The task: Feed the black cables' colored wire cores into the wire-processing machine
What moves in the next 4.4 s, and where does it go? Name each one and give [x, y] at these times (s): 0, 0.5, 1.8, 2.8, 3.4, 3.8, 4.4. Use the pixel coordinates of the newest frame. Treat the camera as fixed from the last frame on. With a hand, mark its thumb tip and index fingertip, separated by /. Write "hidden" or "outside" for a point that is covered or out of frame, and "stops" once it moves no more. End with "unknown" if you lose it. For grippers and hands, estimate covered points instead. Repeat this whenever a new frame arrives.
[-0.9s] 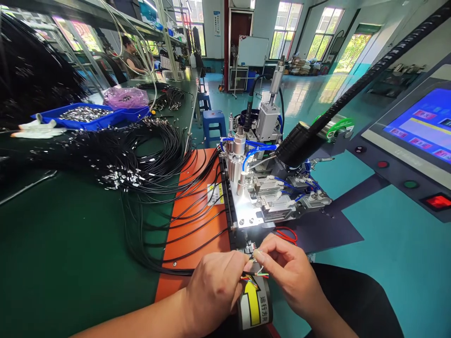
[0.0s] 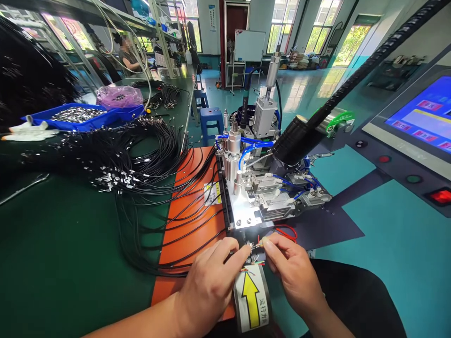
left hand: [238, 265]/[252, 249] [236, 263]/[248, 250] [238, 265]/[247, 252] stops
right hand: [264, 241]/[263, 255] [256, 240]/[255, 250] [257, 241]/[255, 251] [256, 240]/[256, 252] [257, 240]/[255, 251] [257, 241]/[255, 251] [262, 239]/[253, 238]

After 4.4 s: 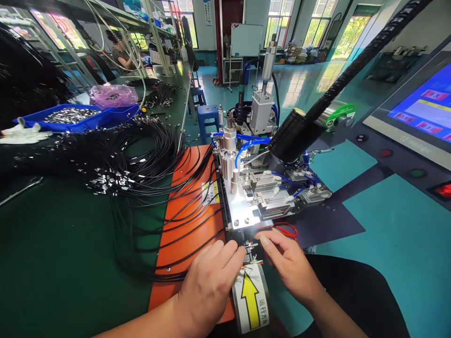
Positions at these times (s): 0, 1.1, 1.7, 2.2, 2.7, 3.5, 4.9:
left hand: [234, 263]/[246, 256] [231, 261]/[242, 251] [233, 258]/[242, 254] [234, 260]/[242, 259] [235, 263]/[246, 249] [245, 274]/[254, 253] [242, 270]/[245, 280]
right hand: [261, 238]/[252, 238] [256, 244]/[253, 251] [258, 240]/[255, 248] [256, 241]/[254, 252] [257, 243]/[255, 252] [267, 249]/[264, 259] [263, 253]/[273, 276]

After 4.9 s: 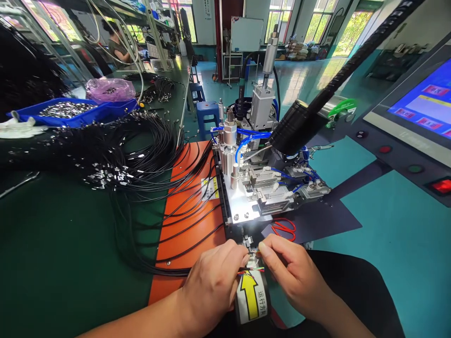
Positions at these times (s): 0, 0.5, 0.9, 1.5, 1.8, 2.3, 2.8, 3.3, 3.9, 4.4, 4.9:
left hand: [241, 263]/[244, 273] [235, 256]/[250, 248] [234, 255]/[247, 243] [235, 256]/[246, 244] [233, 255]/[245, 244] [234, 254]/[246, 245] [230, 257]/[244, 241] [238, 258]/[245, 262] [237, 259]/[240, 269] [234, 258]/[239, 270] [233, 253]/[248, 246]
right hand: [262, 247]/[272, 269] [257, 234]/[268, 254] [255, 235]/[266, 253] [255, 234]/[266, 253] [255, 234]/[266, 253] [255, 234]/[267, 253] [258, 248]/[258, 248] [255, 248]/[254, 254] [263, 246]/[261, 251] [257, 239]/[258, 253] [256, 233]/[255, 245]

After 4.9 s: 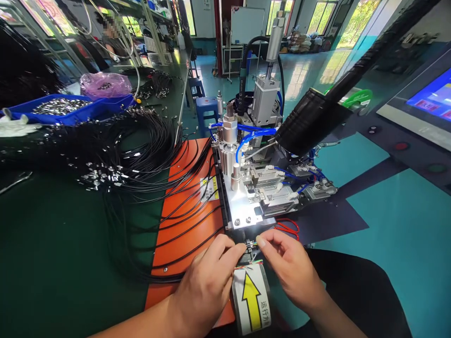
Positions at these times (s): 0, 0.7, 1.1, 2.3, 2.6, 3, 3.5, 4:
right hand: [258, 238]/[257, 250] [258, 238]/[256, 250] [259, 239]/[256, 249] [259, 239]/[255, 248] [259, 240]/[256, 249] [260, 242]/[256, 250] [266, 242]/[260, 243] [267, 251]/[259, 247]

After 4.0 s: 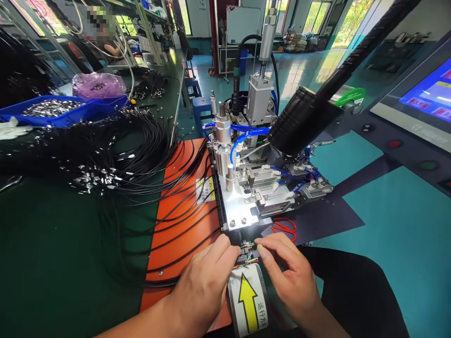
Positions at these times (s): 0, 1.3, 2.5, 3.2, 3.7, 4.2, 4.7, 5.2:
right hand: [263, 252]/[255, 248] [253, 239]/[252, 251] [259, 244]/[255, 246] [261, 247]/[258, 248] [259, 244]/[255, 245] [256, 245]/[251, 245] stops

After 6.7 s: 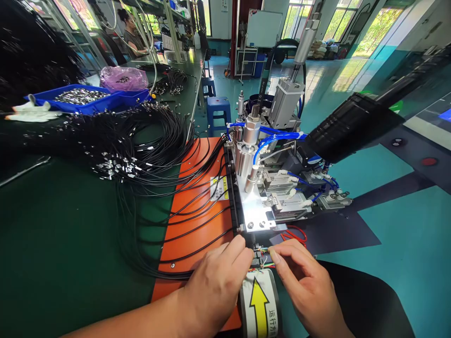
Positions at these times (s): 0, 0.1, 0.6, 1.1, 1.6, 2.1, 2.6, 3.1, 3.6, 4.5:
right hand: [273, 256]/[267, 255] [272, 256]/[266, 257] [274, 254]/[268, 250] [274, 257]/[268, 254] [272, 254]/[268, 259] [270, 250]/[266, 257] [271, 251]/[267, 258] [269, 250]/[266, 259] [273, 252]/[266, 252] [272, 245]/[267, 248]

